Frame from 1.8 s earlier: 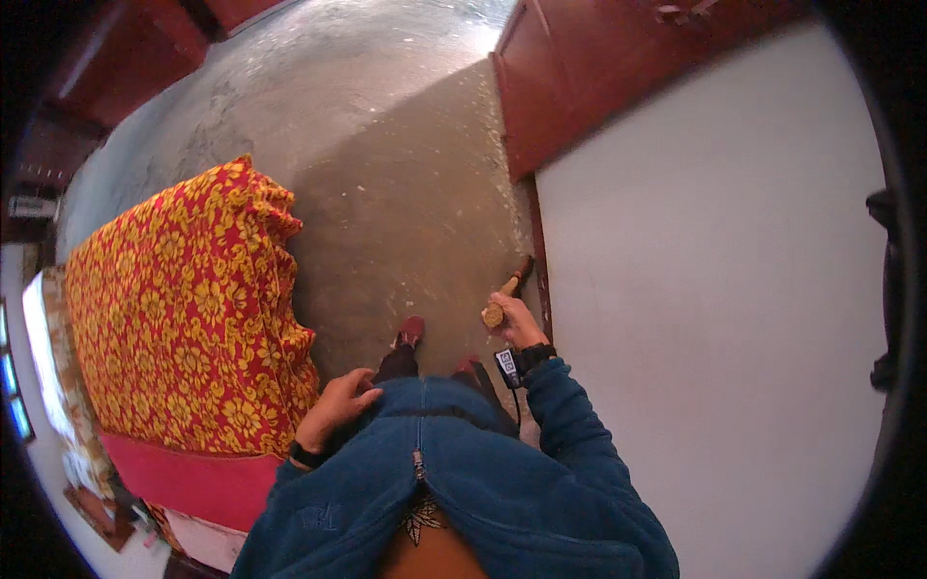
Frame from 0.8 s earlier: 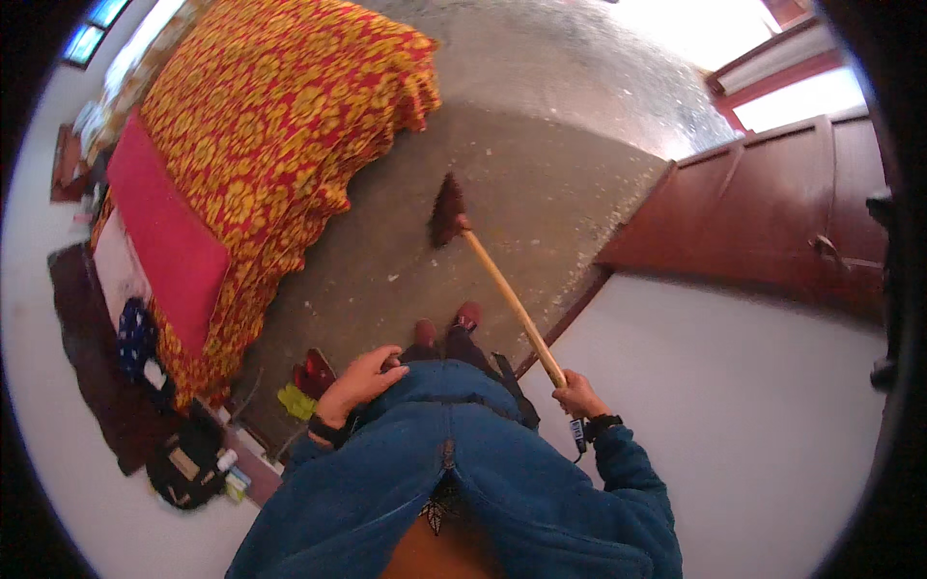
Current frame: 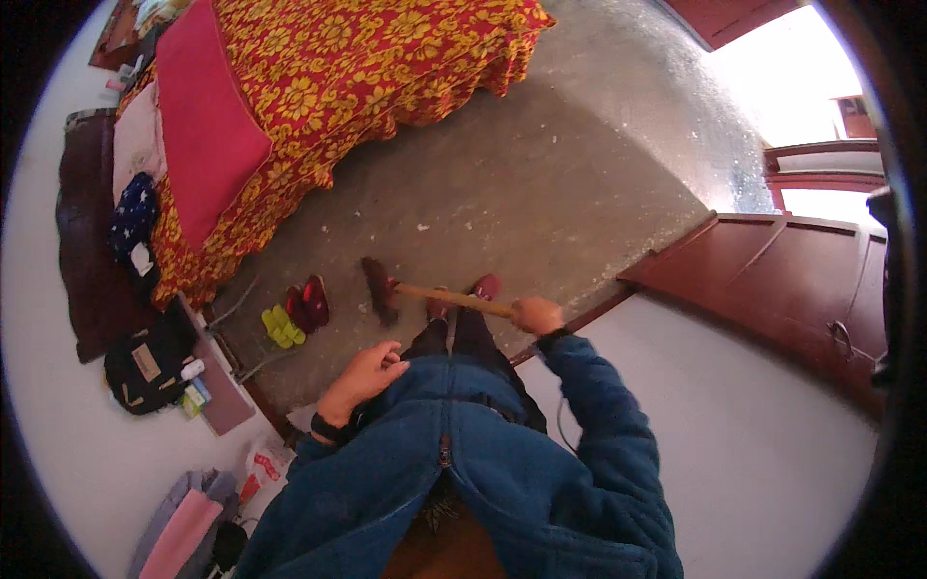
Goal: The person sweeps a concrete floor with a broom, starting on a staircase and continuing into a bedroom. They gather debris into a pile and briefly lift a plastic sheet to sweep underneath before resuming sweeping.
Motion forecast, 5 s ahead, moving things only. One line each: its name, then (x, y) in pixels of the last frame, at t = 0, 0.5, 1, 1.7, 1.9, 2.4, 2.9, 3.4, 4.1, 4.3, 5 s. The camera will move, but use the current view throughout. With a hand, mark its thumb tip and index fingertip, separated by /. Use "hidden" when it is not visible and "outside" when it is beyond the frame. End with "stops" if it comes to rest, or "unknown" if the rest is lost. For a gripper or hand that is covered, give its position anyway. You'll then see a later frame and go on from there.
broom with wooden handle: (437, 295) (604, 232) (421, 242) (548, 120) (639, 118) (632, 186) (556, 244) (653, 192) (662, 166) (613, 187) (644, 100)
left hand: (407, 366)/(399, 347) (417, 344)/(413, 322) (387, 333)/(382, 313) (475, 183)/(463, 175) (506, 127)/(495, 122) (546, 49)/(545, 52) (443, 48)/(429, 48) (431, 67)/(427, 73) (445, 70)/(438, 74) (454, 72)/(447, 76) (425, 75)/(419, 79)
right hand: (515, 317)/(519, 312) (657, 289)/(659, 287) (500, 284)/(504, 277) (613, 159)/(616, 162) (693, 167)/(693, 172) (608, 264)/(616, 260) (560, 265)/(554, 269) (657, 202)/(651, 201) (636, 212)/(640, 213) (595, 222)/(591, 225) (640, 120)/(636, 117)

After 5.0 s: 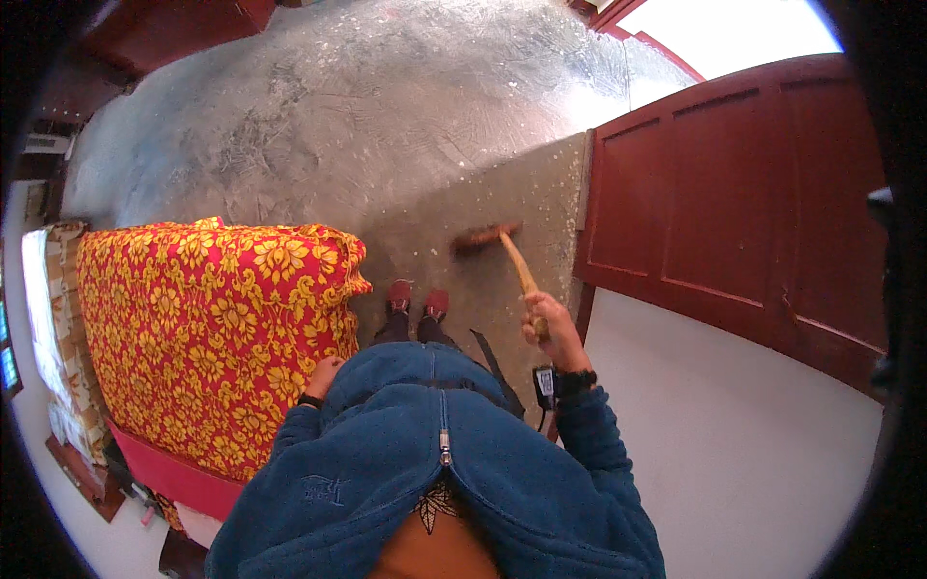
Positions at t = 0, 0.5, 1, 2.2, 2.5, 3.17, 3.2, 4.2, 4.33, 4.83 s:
broom with wooden handle: (519, 263) (561, 341) (556, 446) (550, 474) (577, 448) (563, 447) (563, 448) (611, 351) (611, 343) (645, 277)
dark red paneled wooden door: (739, 206) (739, 206) (739, 206) (746, 234) (736, 230) (711, 185) (711, 183) (645, 153) (634, 144) (618, 124)
left hand: (346, 361)/(343, 362) (347, 292)/(346, 289) (599, 268)/(603, 257) (770, 319)/(777, 313) (772, 302)/(768, 291) (752, 262)/(746, 234) (751, 261)/(745, 232) (632, 197)/(625, 166) (619, 182)/(609, 156) (573, 156)/(559, 128)
right hand: (538, 304)/(531, 298) (573, 422)/(568, 412) (533, 474)/(528, 469) (539, 455)/(537, 452) (555, 444)/(554, 442) (545, 453)/(538, 450) (546, 450)/(541, 448) (591, 399)/(594, 392) (589, 404)/(605, 391) (637, 321)/(638, 317)

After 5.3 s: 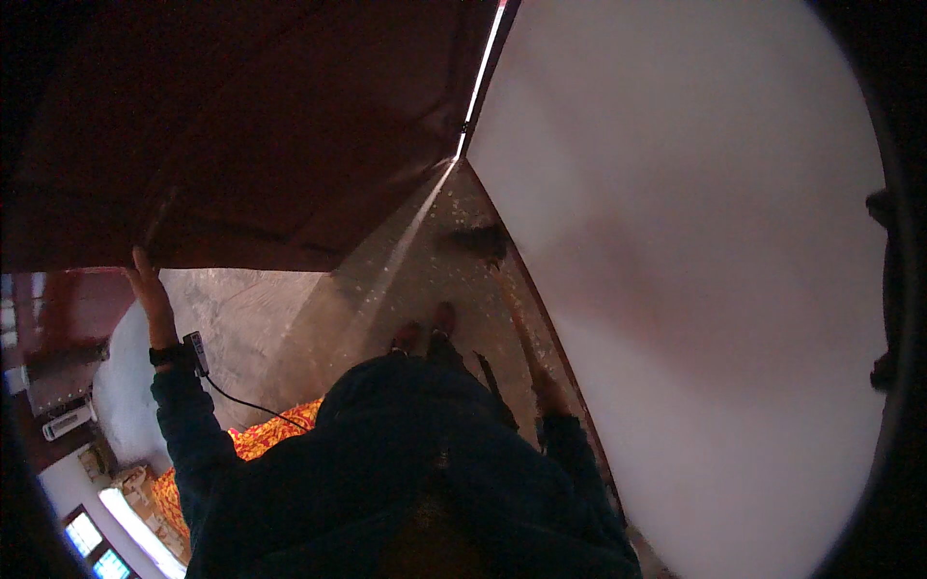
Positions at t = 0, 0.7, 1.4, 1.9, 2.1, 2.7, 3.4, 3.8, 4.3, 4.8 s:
broom with wooden handle: (517, 311) (525, 412) (487, 436) (401, 339) (373, 271) (387, 245) (301, 117) (298, 77) (308, 53) (301, 42)
dark red paneled wooden door: (253, 138) (257, 166) (287, 86) outside outside outside stops
left hand: (139, 255)/(135, 243) (183, 272)/(164, 255) (312, 205)/(304, 176) (340, 41)/(326, 10) (355, 13)/outside (267, 138)/(272, 131) (217, 219)/(217, 224) (223, 212)/(224, 219) (247, 214)/(249, 224) (294, 206)/(300, 214)
right hand: (537, 377)/(536, 372) (509, 477)/(520, 464) (469, 514)/(483, 506) (328, 406)/(357, 392) (318, 344)/(343, 336) (360, 261)/(364, 273) (292, 122)/(294, 129) (302, 83)/(304, 87) (305, 55)/(307, 58) (312, 50)/(314, 51)

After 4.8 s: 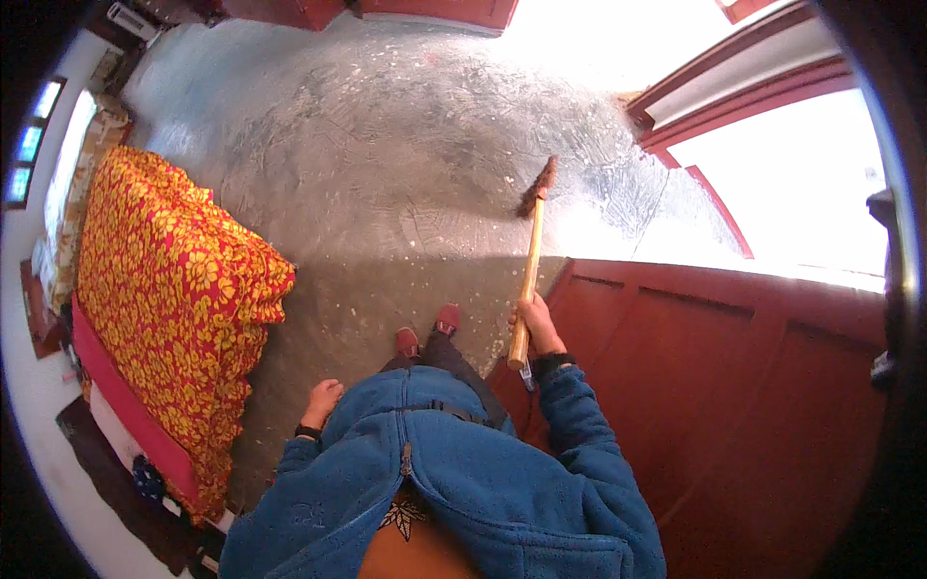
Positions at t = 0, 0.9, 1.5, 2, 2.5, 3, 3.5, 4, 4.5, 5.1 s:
broom with wooden handle: (533, 258) (335, 378) (310, 345) (324, 340) (307, 350) (333, 328) (332, 336) (344, 332) (329, 304) (417, 263)
left hand: (340, 385)/(340, 387) (350, 441)/(349, 437) (313, 422)/(313, 408) (333, 419)/(350, 404) (340, 450)/(342, 415) (350, 427)/(338, 404) (383, 437)/(390, 416) (407, 425)/(412, 401) (325, 419)/(314, 401) (362, 457)/(365, 460)
right hand: (519, 298)/(520, 296) (403, 403)/(401, 392) (332, 376)/(325, 367) (329, 382)/(316, 368) (291, 378)/(297, 375) (344, 374)/(346, 366) (380, 365)/(401, 367) (383, 346)/(406, 351) (375, 337)/(377, 329) (485, 284)/(497, 289)

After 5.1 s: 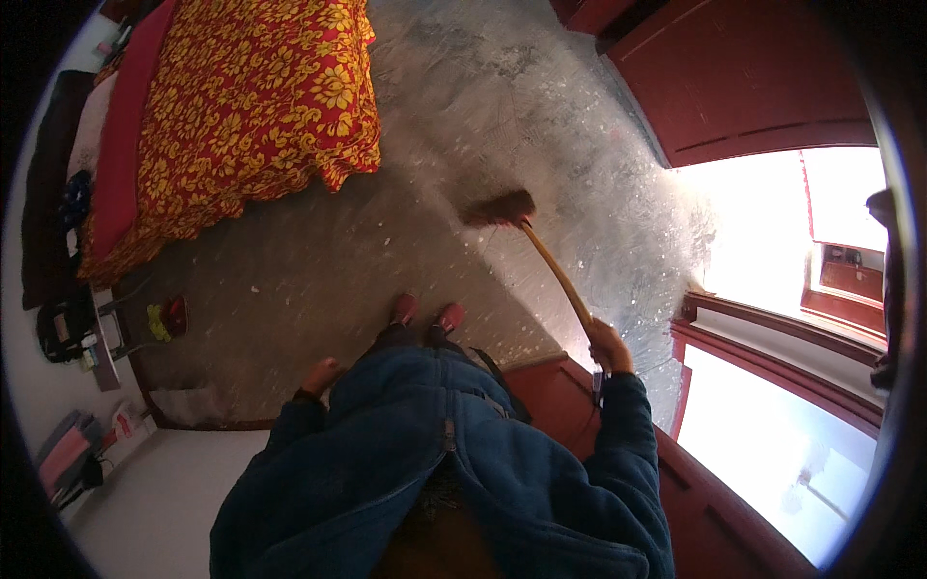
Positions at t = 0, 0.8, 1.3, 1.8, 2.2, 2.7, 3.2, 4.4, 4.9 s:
broom with wooden handle: (553, 268) (508, 314) (637, 305) (605, 299) (649, 270) (624, 316) (625, 294) (681, 225) (614, 156)
left hand: (344, 367)/(341, 370) (345, 355)/(344, 358) (401, 364)/(398, 364) (420, 348)/(416, 346) (425, 305)/(420, 305) (452, 179)/(448, 182) (492, 140)/(486, 143) (543, 155)/(537, 157) (517, 165)/(507, 170)
right hand: (587, 325)/(587, 334) (564, 370)/(565, 361) (669, 349)/(666, 345) (654, 339)/(651, 329) (676, 321)/(675, 324) (609, 373)/(609, 363) (628, 310)/(633, 309) (686, 284)/(680, 278) (651, 215)/(648, 217)

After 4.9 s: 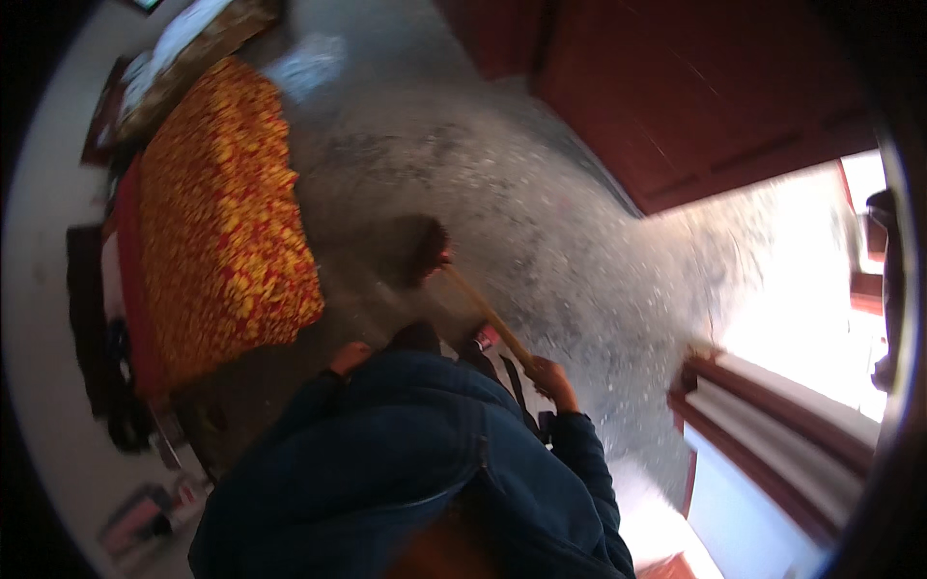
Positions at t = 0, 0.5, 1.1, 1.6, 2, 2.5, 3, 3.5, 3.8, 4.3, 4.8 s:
broom with wooden handle: (482, 307) (544, 318) (311, 246) (360, 165) (401, 117) (277, 133) (346, 85) (277, 82) (273, 71) (347, 22) (259, 50)
left hand: (372, 351)/(369, 352) (359, 326)/(359, 333) (322, 345)/(326, 354) (320, 313)/(326, 323) (301, 255)/(304, 262) (270, 236)/(274, 245) (262, 204)/(264, 213) (263, 192)/(267, 199) (259, 177)/(263, 183) (264, 144)/(267, 148) (239, 127)/(239, 131)
right hand: (529, 373)/(532, 371) (574, 399)/(581, 401) (356, 238)/(369, 234) (411, 149)/(423, 158) (449, 125)/(457, 125) (308, 117)/(317, 119) (371, 73)/(384, 78) (303, 64)/(312, 64) (301, 49)/(308, 53) (365, 8)/(372, 11) (283, 30)/(290, 30)

